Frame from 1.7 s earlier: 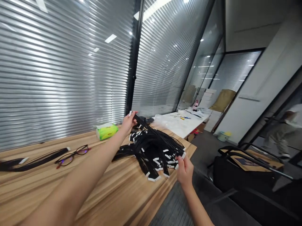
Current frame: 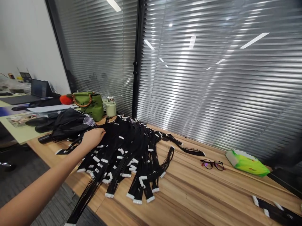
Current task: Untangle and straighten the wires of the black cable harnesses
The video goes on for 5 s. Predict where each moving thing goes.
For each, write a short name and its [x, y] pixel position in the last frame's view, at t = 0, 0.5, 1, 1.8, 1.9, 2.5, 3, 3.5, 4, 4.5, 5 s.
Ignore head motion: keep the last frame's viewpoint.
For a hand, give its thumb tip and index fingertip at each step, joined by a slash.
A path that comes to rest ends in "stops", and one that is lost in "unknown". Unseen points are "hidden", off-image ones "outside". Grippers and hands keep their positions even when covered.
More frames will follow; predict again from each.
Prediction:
black cable harness with white connectors: hidden [190, 189] [254, 173] [203, 158] [202, 160] [206, 175] [207, 178] [197, 169] [188, 157] [188, 155] [190, 159]
left hand: [108, 133]/[104, 131] [176, 157]/[172, 159] [187, 161]/[184, 154] [199, 166]/[197, 165] [202, 173]/[197, 166] [206, 188]/[205, 181] [214, 196]/[219, 218] [207, 190]/[217, 197] [200, 175]/[204, 176] [203, 178]/[204, 175] [199, 198]/[198, 202]

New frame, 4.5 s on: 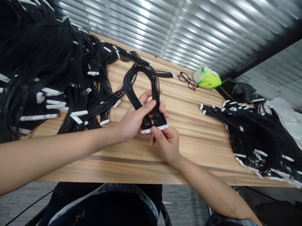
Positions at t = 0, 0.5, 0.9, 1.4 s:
black cable harness with white connectors: [141, 69] [144, 77] [138, 81] [162, 68]
left hand: [158, 101]/[161, 97] [147, 125]/[147, 128] [142, 129]/[137, 127] [136, 136]/[136, 137]
right hand: [152, 129]/[150, 143] [161, 118]/[155, 130] [154, 122]/[150, 135] [169, 113]/[161, 121]

